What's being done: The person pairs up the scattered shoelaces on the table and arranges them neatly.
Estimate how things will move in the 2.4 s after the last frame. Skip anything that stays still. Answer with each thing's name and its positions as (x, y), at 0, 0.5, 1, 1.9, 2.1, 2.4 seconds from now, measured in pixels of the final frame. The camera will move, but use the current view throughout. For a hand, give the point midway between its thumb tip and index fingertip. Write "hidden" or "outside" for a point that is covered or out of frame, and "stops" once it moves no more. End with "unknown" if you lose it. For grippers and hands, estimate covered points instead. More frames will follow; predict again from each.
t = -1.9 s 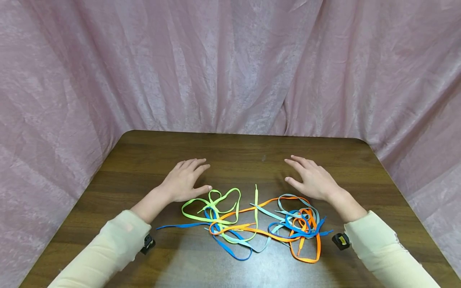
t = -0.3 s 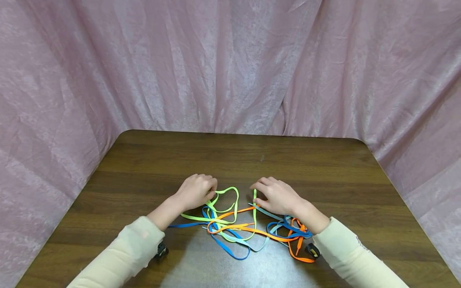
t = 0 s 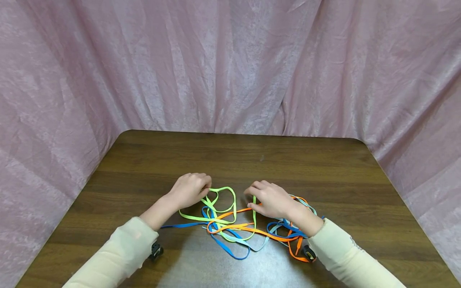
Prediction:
neon green shoelace: (207, 220) (208, 220) (208, 219) (223, 206) (229, 202) (242, 195)
left hand: (205, 189) (194, 187) (185, 187) (177, 184) stops
right hand: (244, 199) (230, 211) (224, 220) (234, 203) (238, 199) (245, 197)

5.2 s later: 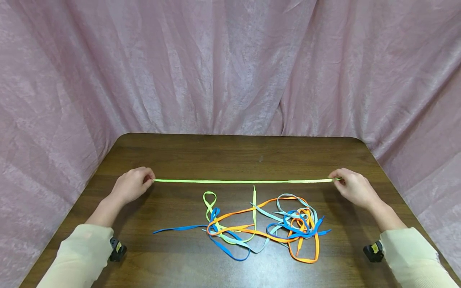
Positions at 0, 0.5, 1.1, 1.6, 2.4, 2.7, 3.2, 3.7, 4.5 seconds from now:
neon green shoelace: (243, 182) (243, 180) (242, 171) (243, 165) (244, 161) stops
left hand: (151, 180) (153, 180) (155, 170) (157, 164) (161, 158) (162, 156) (164, 156) (164, 159) (169, 158)
right hand: (329, 180) (328, 179) (326, 171) (325, 166) (324, 162) (323, 161) (322, 163) (320, 162) (309, 162)

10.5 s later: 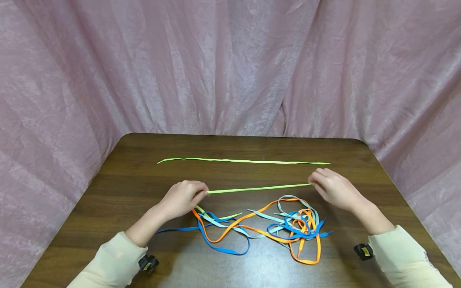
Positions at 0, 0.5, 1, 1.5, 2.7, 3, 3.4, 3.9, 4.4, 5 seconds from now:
neon green shoelace: (225, 191) (235, 188) (244, 187) (247, 186) (246, 185) (247, 180) (245, 173) (244, 168) (245, 163) (245, 163)
left hand: (206, 193) (193, 190) (180, 188) (166, 186) (153, 181) (155, 176) (156, 170) (156, 165) (160, 160) (162, 159)
right hand: (309, 183) (321, 184) (331, 184) (335, 184) (336, 185) (334, 181) (330, 174) (327, 168) (326, 164) (325, 164)

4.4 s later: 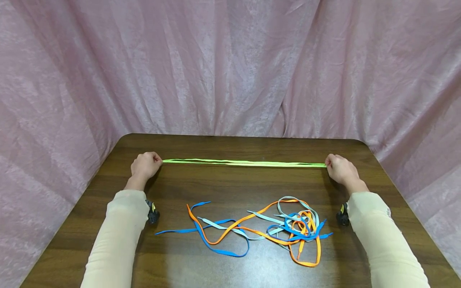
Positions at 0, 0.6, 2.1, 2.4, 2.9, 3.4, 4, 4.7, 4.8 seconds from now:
orange shoelace: (264, 210) (264, 210) (264, 210) (264, 210) (264, 210) (264, 210) (263, 210) (255, 214) (253, 215)
left hand: (159, 161) (161, 160) (163, 160) (166, 160) (177, 170) (186, 189) (192, 213) (188, 215) (188, 214)
right hand: (326, 165) (325, 165) (322, 165) (320, 166) (315, 171) (298, 172) (271, 187) (249, 205) (246, 209)

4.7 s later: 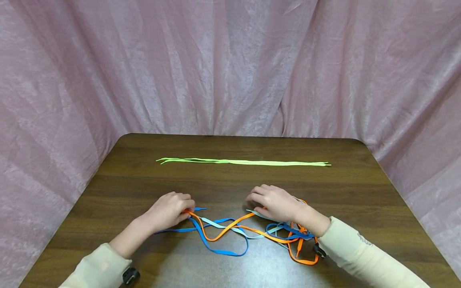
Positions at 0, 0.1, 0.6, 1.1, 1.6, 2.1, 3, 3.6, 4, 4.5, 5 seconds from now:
orange shoelace: (254, 214) (252, 214) (242, 219) (241, 219) (247, 208) (258, 201) (252, 193) (247, 194) (243, 194) (237, 192) (235, 192)
left hand: (187, 214) (187, 213) (188, 209) (190, 209) (183, 205) (176, 203) (160, 198) (150, 197) (145, 195) (139, 190) (134, 191)
right hand: (248, 204) (245, 208) (233, 220) (236, 218) (243, 207) (262, 201) (293, 193) (308, 193) (317, 193) (323, 192) (330, 193)

